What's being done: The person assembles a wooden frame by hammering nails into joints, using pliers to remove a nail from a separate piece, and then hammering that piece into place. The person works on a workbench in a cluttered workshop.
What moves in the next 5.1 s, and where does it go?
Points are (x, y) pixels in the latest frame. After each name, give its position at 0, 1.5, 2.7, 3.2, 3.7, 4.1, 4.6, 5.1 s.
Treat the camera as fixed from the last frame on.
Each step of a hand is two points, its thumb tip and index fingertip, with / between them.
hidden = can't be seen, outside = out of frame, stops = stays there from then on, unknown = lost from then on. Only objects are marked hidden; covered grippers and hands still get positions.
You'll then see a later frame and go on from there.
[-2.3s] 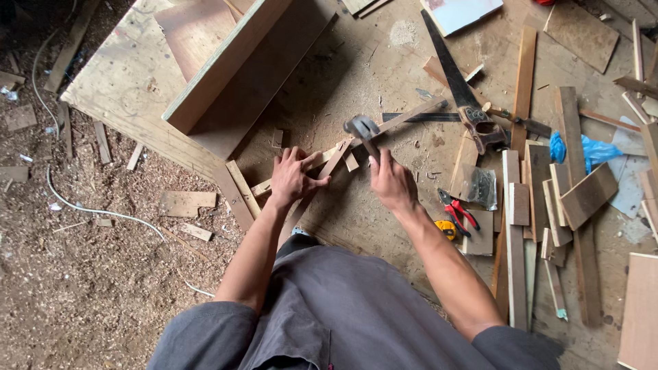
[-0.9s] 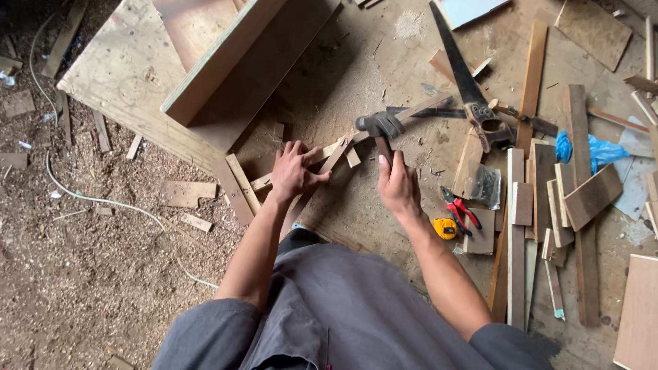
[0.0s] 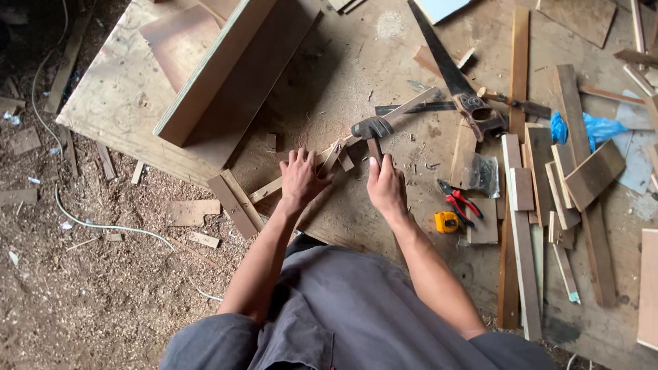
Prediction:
claw hammer with wooden handle: (374, 147) (452, 229) (397, 195) (395, 193) (390, 185) (388, 172) (371, 153) (367, 152)
left hand: (334, 180)/(312, 150) (427, 176)/(420, 176) (346, 139)/(345, 133) (343, 146)/(342, 136) (342, 143)/(340, 136) (345, 145)/(345, 139) (345, 151)/(350, 141) (343, 154)/(350, 141)
right hand: (374, 160)/(378, 165) (446, 232)/(451, 235) (394, 205)/(400, 205) (392, 205)/(399, 203) (387, 196)/(392, 196) (385, 182)/(387, 188) (373, 164)/(374, 171) (373, 165)/(374, 170)

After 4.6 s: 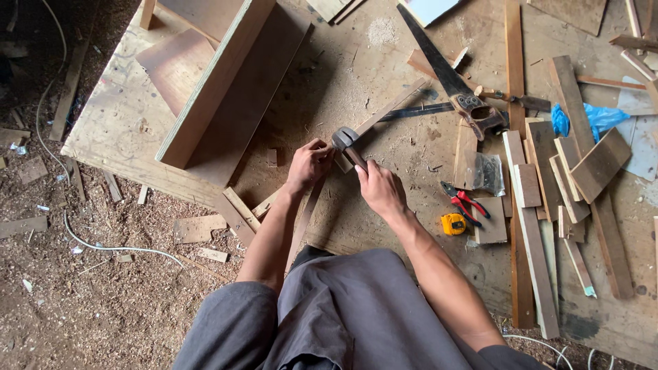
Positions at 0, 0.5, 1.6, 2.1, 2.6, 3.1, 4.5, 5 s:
claw hammer with wooden handle: (355, 156) (352, 155) (349, 150) (353, 146) (356, 145) (350, 151) (353, 132) (350, 122)
left hand: (330, 156)/(334, 146) (328, 159)/(334, 146) (310, 179)/(311, 160) stops
right hand: (358, 167)/(360, 173) (358, 168)/(360, 172) (354, 161)/(357, 167) (360, 162)/(363, 167) (361, 158)/(365, 159) (358, 163)/(363, 169) (359, 146)/(366, 150) (359, 138)/(365, 140)

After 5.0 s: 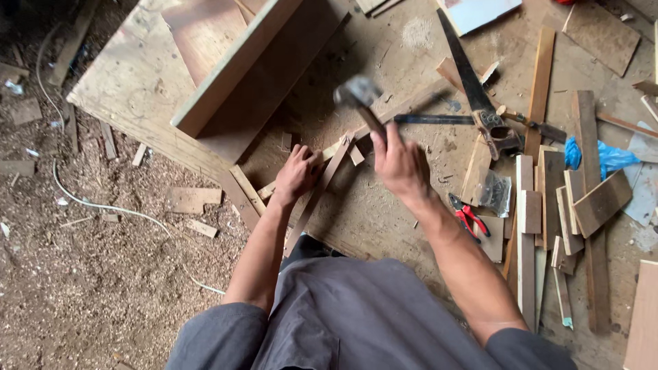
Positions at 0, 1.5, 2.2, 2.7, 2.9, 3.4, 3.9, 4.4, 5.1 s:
claw hammer with wooden handle: (371, 119) (365, 113) (365, 140) (355, 147) (369, 139) (356, 149) (395, 191) stops
left hand: (321, 168)/(321, 153) (313, 166)/(313, 152) (313, 164)/(313, 148) (314, 164)/(314, 150) (315, 162)/(315, 146) (321, 162)/(319, 150) (317, 164)/(318, 149) (345, 186)/(335, 171) (365, 201)/(354, 186)
right hand: (378, 137)/(383, 140) (370, 131)/(377, 120) (367, 150)/(373, 154) (359, 161)/(363, 164) (369, 155)/(372, 159) (358, 162)/(364, 168) (391, 200)/(404, 193) (396, 202)/(405, 191) (392, 205)/(402, 189)

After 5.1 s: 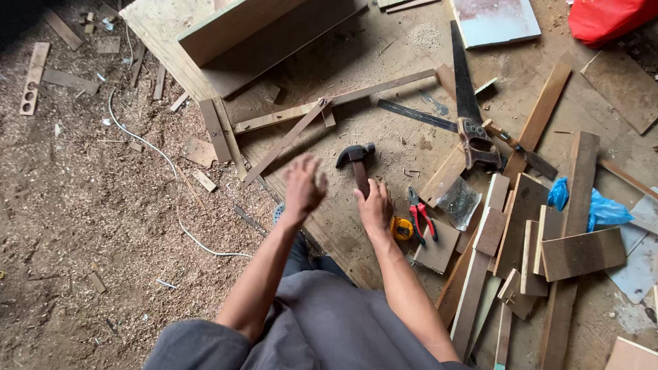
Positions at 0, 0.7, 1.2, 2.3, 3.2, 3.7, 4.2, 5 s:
claw hammer with wooden handle: (361, 177) (360, 177) (357, 171) (348, 170) stops
left hand: (325, 175)/(319, 158) (336, 185)/(328, 165) (339, 164)/(336, 142) (331, 125)/(335, 97) (393, 216)/(408, 199) (460, 307)/(477, 300) (472, 322)/(481, 318) (477, 316)/(485, 310)
right hand: (355, 190)/(370, 179) (355, 191)/(369, 181) (350, 184)/(364, 174) (335, 175)/(354, 163) (379, 228)/(395, 220) (449, 315)/(458, 311) (470, 330)/(483, 331) (474, 331)/(489, 331)

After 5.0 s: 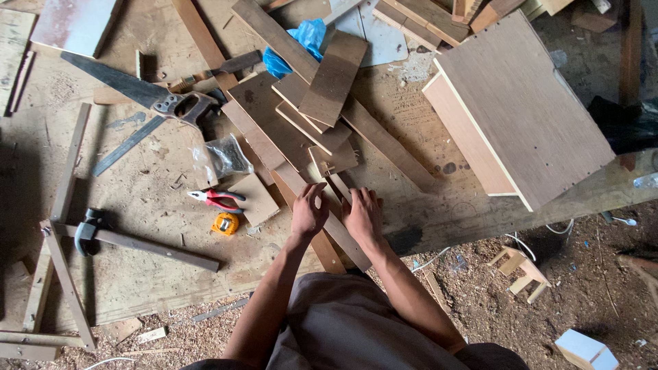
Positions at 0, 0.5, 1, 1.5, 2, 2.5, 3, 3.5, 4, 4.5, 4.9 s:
red-handled pliers: (215, 198) (215, 198) (215, 198) (215, 198) (215, 198) (215, 198) (215, 198) (215, 198) (198, 208) (171, 267) (173, 286)
thin pale wood strip: (344, 8) (344, 8) outside outside (303, 69) (220, 129) (124, 247) (85, 287) (157, 214) (62, 268) (19, 307)
left hand: (323, 195)/(324, 184) (312, 88)/(311, 78) (320, 27)/(310, 18) (310, 20)/(300, 15) (294, 106)/(298, 119) (244, 200)/(259, 199) (139, 263)/(149, 254) (105, 299)/(109, 290) (170, 230)/(173, 223) (89, 272)/(93, 263) (51, 302)/(52, 293)
right hand: (344, 200)/(352, 186) (325, 109)/(327, 94) (302, 61)/(313, 46) (311, 63)/(311, 62) (296, 99)/(296, 106) (234, 191)/(244, 188) (170, 283)/(173, 278) (198, 218)/(196, 204) (197, 213)/(200, 197) (167, 279)/(165, 271) (182, 292)/(177, 286)

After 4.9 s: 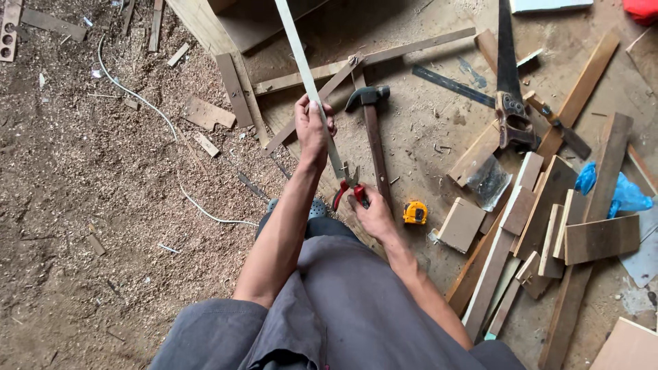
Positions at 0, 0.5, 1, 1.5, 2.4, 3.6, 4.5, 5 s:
red-handled pliers: (350, 188) (353, 189) (358, 179) (361, 186) (360, 188) (368, 166) (365, 176) (363, 178)
thin pale wood strip: (308, 82) (314, 78) (303, 79) (300, 80) (301, 78) (270, 73) (317, 91) (306, 89)
left hand: (314, 102)/(315, 95) (316, 97)/(320, 90) (311, 96)/(311, 91) (293, 85)/(317, 103) (297, 82)/(320, 100) (286, 86)/(309, 96) (309, 80)/(325, 103) (296, 86)/(317, 103)
right hand: (348, 198)/(348, 189) (350, 206)/(342, 185) (351, 191)/(354, 188) (350, 196)/(346, 198) (354, 199)/(355, 204) (374, 170)/(377, 172) (371, 183)/(370, 182) (362, 186)/(367, 182)

